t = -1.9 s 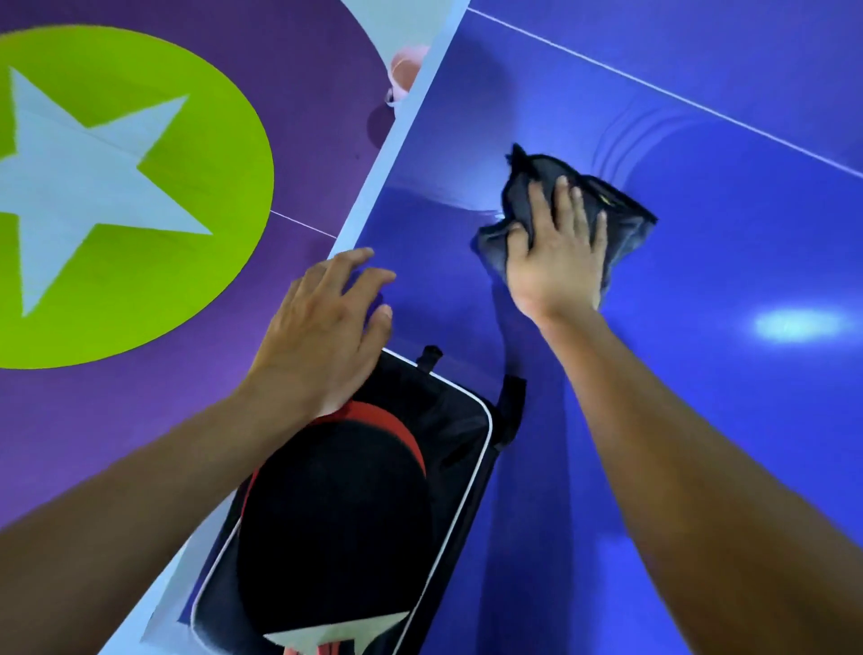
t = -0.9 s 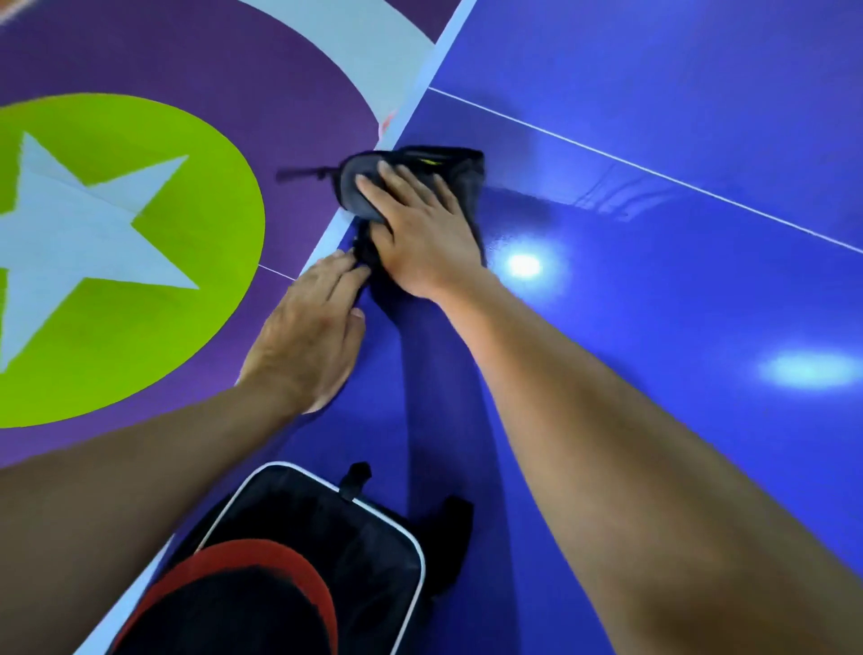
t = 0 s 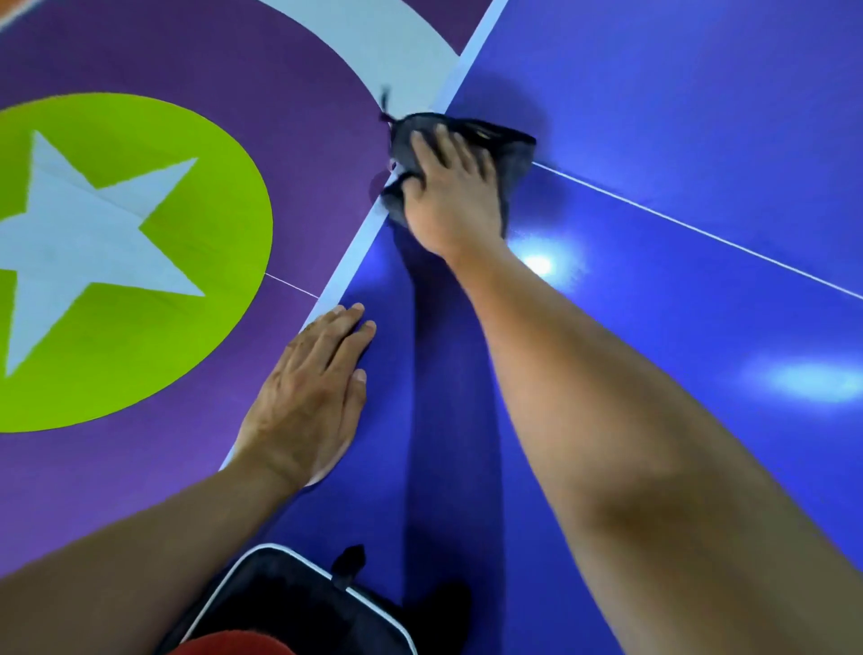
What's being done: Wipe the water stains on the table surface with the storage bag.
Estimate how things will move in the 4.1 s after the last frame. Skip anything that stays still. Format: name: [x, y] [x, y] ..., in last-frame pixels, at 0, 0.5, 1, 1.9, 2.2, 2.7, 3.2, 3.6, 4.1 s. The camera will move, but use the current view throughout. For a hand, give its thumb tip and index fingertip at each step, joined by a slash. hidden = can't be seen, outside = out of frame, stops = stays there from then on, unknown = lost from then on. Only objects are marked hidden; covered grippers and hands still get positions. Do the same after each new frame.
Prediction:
dark gray storage bag: [456, 162] [568, 157] [435, 212] [747, 376] outside [808, 308] outside [763, 395] outside
left hand: [356, 369]/[363, 325] [353, 369]/[363, 327] [351, 369]/[367, 327] [647, 518]/[639, 462] [691, 526]/[669, 471] [689, 519]/[669, 465] [691, 520]/[673, 466] [686, 517]/[673, 465] [702, 523]/[676, 471]
right hand: [419, 180]/[427, 138] [534, 161]/[557, 126] [412, 235]/[421, 190] [714, 381]/[736, 335] outside [770, 322]/[786, 277] outside [722, 426]/[734, 365] outside

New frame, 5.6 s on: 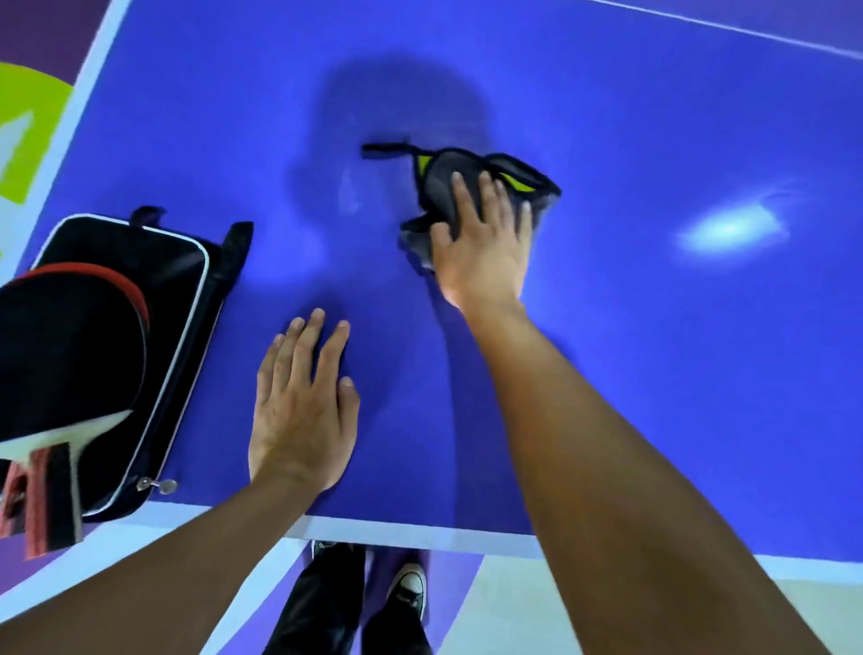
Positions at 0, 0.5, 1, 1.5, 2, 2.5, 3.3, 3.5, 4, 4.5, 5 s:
dark gray storage bag: [475, 203] [662, 256] [432, 218] [580, 290] [512, 345] [374, 424] [327, 295] [343, 209] [138, 106] [290, 85] [153, 11]
left hand: [344, 376]/[334, 325] [342, 377]/[333, 326] [341, 378]/[335, 329] [344, 374]/[331, 327] [251, 563]/[232, 495] [212, 598]/[204, 513] outside/[23, 374] outside/[17, 263] outside/[38, 210] [44, 178]/[64, 151] [91, 138]/[99, 106]
right hand: [445, 227]/[465, 181] [623, 253]/[661, 226] [408, 246]/[409, 199] [538, 305]/[569, 263] [477, 377]/[493, 324] [326, 466]/[357, 400] [284, 319]/[319, 265] [304, 231]/[331, 185] [113, 145]/[106, 100] [263, 116]/[278, 72] [119, 37]/[134, 2]

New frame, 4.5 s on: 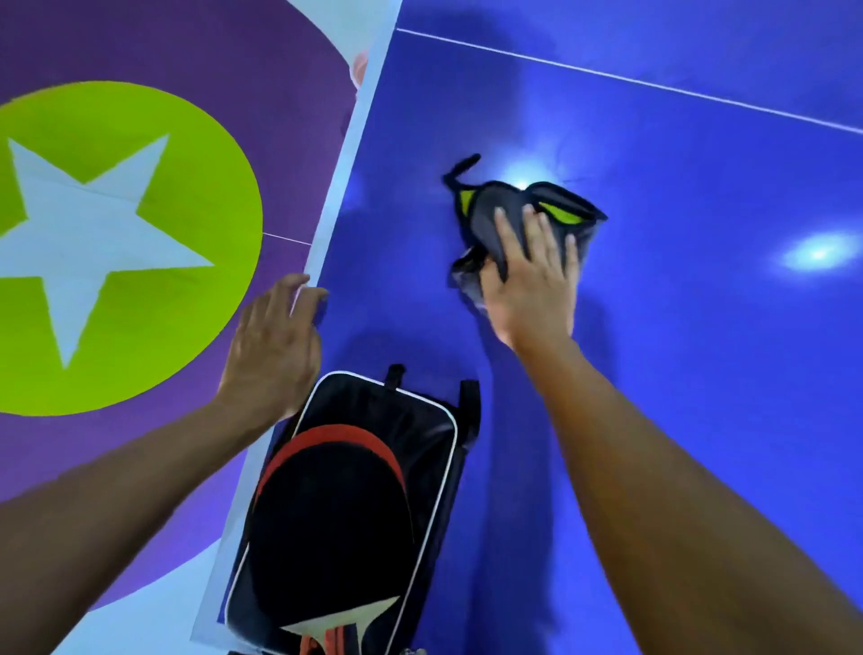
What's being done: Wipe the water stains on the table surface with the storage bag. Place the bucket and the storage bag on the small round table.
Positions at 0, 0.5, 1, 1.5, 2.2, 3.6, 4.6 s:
dark gray storage bag: [523, 235] [389, 148] [633, 135] [396, 77] [386, 85] [307, 252] outside
left hand: [300, 330]/[314, 299] [330, 278]/[336, 246] [332, 276]/[335, 250] [332, 277]/[335, 252] [330, 287]/[336, 256] [32, 348]/[73, 336] outside
right hand: [494, 266]/[507, 216] [358, 177]/[367, 135] [598, 145]/[631, 117] [375, 105]/[378, 63] [357, 111]/[364, 68] [326, 286]/[340, 246] outside

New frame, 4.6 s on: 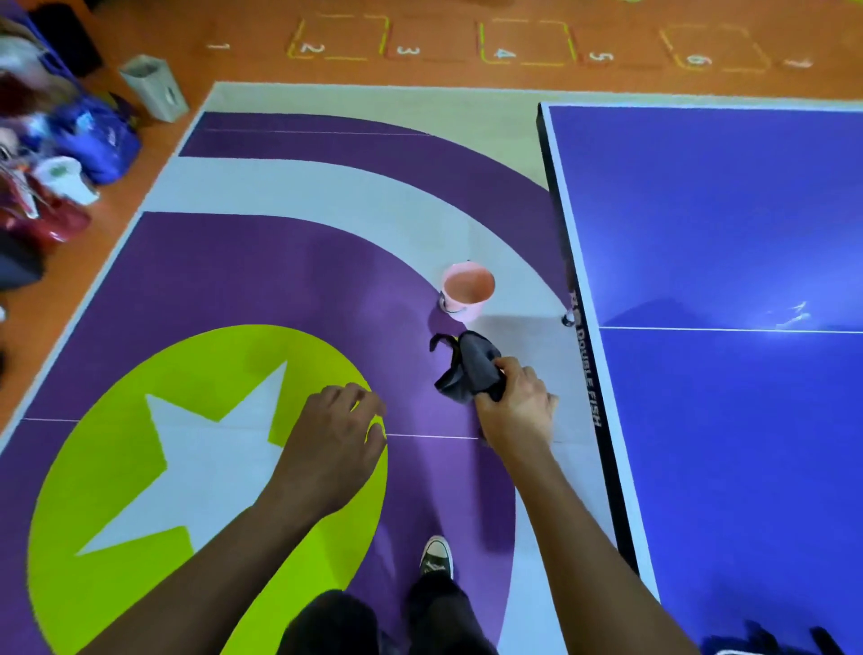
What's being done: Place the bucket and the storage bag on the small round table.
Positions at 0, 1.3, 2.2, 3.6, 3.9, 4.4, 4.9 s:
dark gray storage bag: [472, 367] [450, 246] [441, 316] [449, 304] [428, 289] [329, 301] [118, 448]
pink bucket with gray handle: [467, 290] [467, 290] [467, 290] [441, 272] [415, 257] [372, 263] [293, 367]
left hand: [377, 422]/[378, 419] [375, 218]/[377, 225] [415, 304]/[429, 303] [440, 254]/[444, 258] [417, 240]/[420, 242] [360, 228]/[362, 235] [248, 337]/[254, 347]
right hand: [488, 396]/[494, 370] [441, 258]/[457, 255] [430, 319]/[442, 323] [436, 310]/[451, 313] [413, 295]/[430, 301] [303, 299]/[318, 315] [87, 434]/[80, 468]

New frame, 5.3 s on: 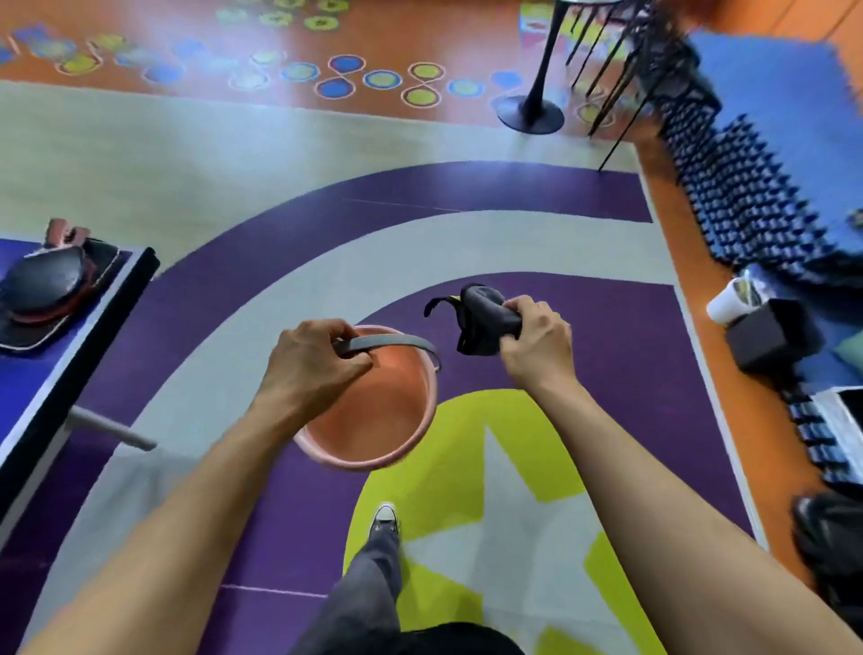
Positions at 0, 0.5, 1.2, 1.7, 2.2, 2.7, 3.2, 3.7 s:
dark gray storage bag: [485, 320] [550, 179] [568, 40] outside outside outside outside outside
pink bucket with gray handle: [367, 400] [428, 208] [487, 67] [503, 4] outside outside outside outside
left hand: [367, 352]/[362, 342] [451, 134]/[446, 134] [504, 8]/[503, 9] outside outside outside outside outside
right hand: [511, 337]/[509, 311] [569, 191]/[572, 172] [583, 43]/[584, 33] outside outside outside outside outside

